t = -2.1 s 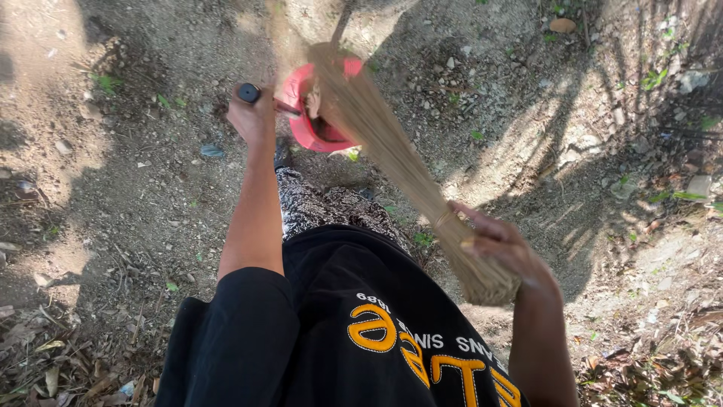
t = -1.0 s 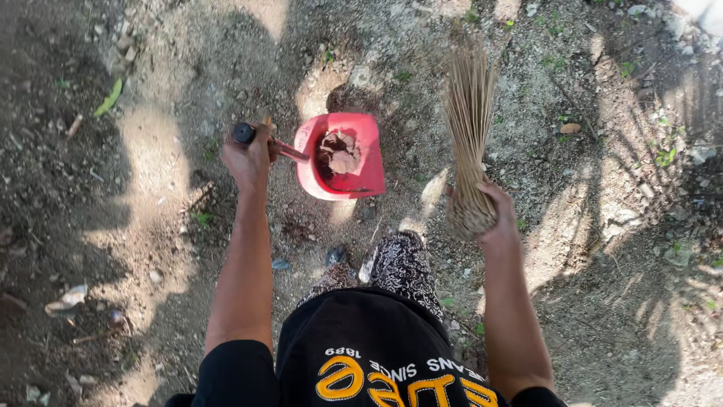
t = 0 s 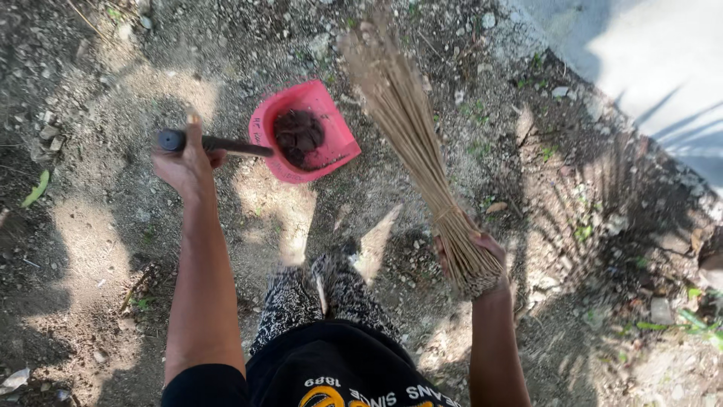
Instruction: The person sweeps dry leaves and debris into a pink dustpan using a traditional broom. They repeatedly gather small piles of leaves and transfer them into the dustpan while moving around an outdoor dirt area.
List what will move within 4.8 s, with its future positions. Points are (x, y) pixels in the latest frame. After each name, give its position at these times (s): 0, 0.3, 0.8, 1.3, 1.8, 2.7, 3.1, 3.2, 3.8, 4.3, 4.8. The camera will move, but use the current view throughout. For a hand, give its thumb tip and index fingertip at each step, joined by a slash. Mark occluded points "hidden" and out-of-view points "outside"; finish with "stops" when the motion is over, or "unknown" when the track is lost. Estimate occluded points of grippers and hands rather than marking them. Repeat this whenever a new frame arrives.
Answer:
pink dustpan with long black handle: (300, 132) (292, 77) outside outside outside outside outside outside outside outside outside
straw stick broom: (420, 153) (472, 91) (506, 9) outside outside outside outside outside outside outside outside
left hand: (189, 118)/(190, 130) (157, 53)/(169, 74) outside outside outside outside outside outside outside outside outside
right hand: (472, 236)/(448, 206) (500, 142)/(480, 126) (513, 14)/(504, 30) (482, 18)/(475, 31) outside outside outside outside outside outside outside

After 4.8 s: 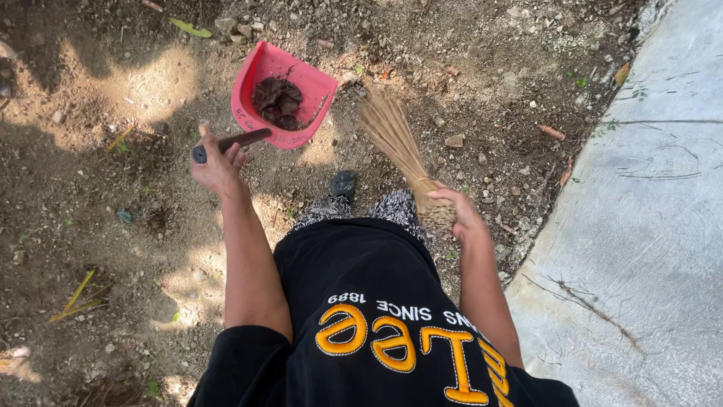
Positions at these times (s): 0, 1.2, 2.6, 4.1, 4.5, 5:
pink dustpan with long black handle: (282, 96) outside outside outside outside outside
straw stick broom: (402, 153) (482, 40) outside outside outside outside
left hand: (205, 131)/(211, 137) (227, 38)/(236, 51) outside outside outside outside
right hand: (430, 193)/(427, 181) (453, 75)/(455, 76) outside outside outside outside

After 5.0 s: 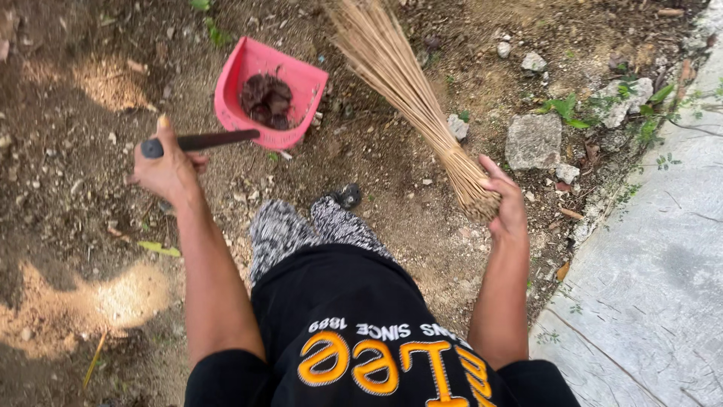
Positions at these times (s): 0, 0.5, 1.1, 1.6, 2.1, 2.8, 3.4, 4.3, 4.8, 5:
pink dustpan with long black handle: (269, 95) (221, 80) (94, 78) outside (31, 163) (27, 215) outside outside outside outside
straw stick broom: (412, 102) (373, 134) (256, 38) outside (122, 27) (95, 90) outside outside outside outside
left hand: (161, 120)/(168, 136) (141, 95)/(148, 113) (25, 120)/(38, 134) outside/(3, 205) (35, 245)/(44, 248) (51, 303)/(63, 301) (5, 312)/(16, 314) outside outside outside
right hand: (483, 183)/(480, 155) (399, 185)/(402, 168) (249, 74)/(246, 81) (261, 55)/(259, 31) (209, 37)/(204, 28) (148, 66)/(147, 88) (19, 111)/(33, 134) outside outside outside

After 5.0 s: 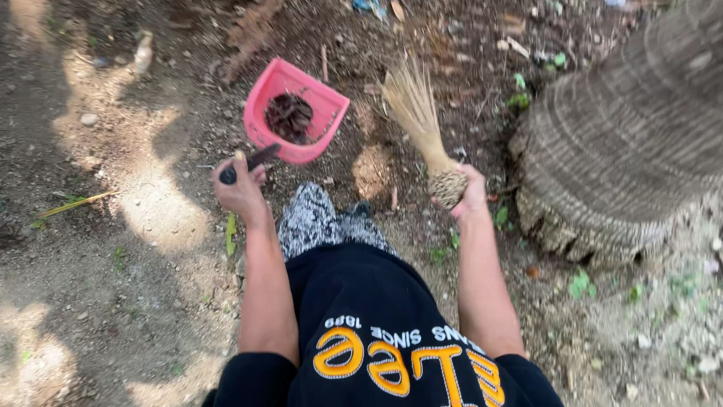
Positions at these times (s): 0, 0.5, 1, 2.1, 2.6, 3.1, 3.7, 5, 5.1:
pink dustpan with long black handle: (294, 113) (317, 64) (327, 15) outside outside outside outside outside outside
straw stick broom: (424, 130) (501, 131) (452, 85) outside outside outside outside outside outside
left hand: (237, 157)/(235, 161) (244, 90)/(237, 95) (267, 27)/(258, 32) outside outside outside outside outside outside
right hand: (457, 163)/(443, 159) (484, 152)/(480, 153) (483, 141)/(481, 135) (544, 10)/(537, 14) outside outside outside outside outside

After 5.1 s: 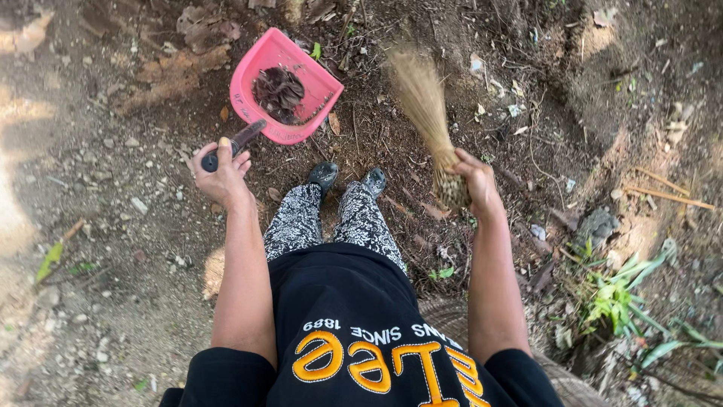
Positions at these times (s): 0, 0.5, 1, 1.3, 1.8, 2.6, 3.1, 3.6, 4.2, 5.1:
pink dustpan with long black handle: (284, 88) (241, 109) (185, 110) (140, 109) (123, 113) (102, 88) (105, 99) (133, 121) (140, 140) (150, 137)
straw stick broom: (429, 122) (359, 128) (282, 93) (260, 88) (234, 59) outside outside outside (182, 39) outside
left hand: (220, 134)/(210, 138) (188, 180)/(186, 187) (138, 186)/(137, 189) (109, 173)/(106, 179) (85, 186)/(85, 190) (81, 166)/(88, 173) (134, 196)/(141, 202) (161, 209)/(167, 212) (185, 217)/(195, 222) (175, 202)/(184, 206)
right hand: (442, 160)/(444, 138) (375, 160)/(375, 140) (303, 108)/(302, 105) (315, 131)/(311, 121) (271, 68)/(262, 77) outside outside outside outside/(224, 6) outside

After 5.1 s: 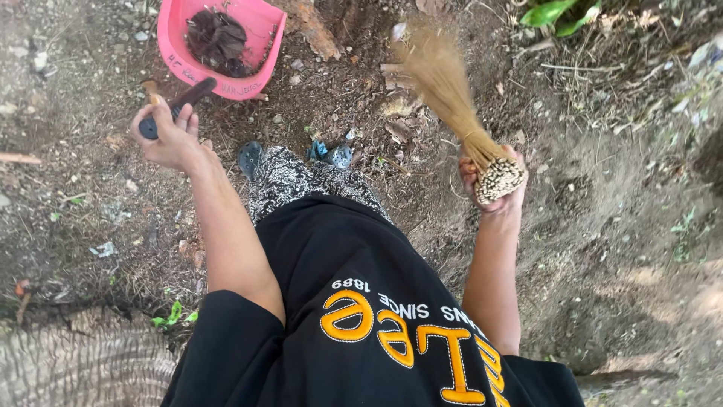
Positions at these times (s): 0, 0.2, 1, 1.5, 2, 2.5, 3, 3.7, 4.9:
pink dustpan with long black handle: (219, 43) (248, 33) (284, 39) (315, 42) (368, 44) (316, 28) (139, 22) (99, 28) outside
straw stick broom: (458, 111) (440, 122) (507, 107) (513, 88) (483, 108) (434, 57) outside outside outside
left hand: (151, 98)/(150, 107) (162, 85)/(161, 95) (206, 78)/(203, 87) (262, 53)/(255, 58) (339, 34)/(331, 40) (270, 32)/(264, 38) (139, 84)/(137, 92) (84, 90)/(83, 97) outside
right hand: (505, 144)/(470, 143) (497, 154)/(476, 151) (517, 143)/(499, 140) (502, 115)/(501, 103) (496, 118)/(480, 116) (474, 65)/(449, 62) outside/(160, 4) outside outside

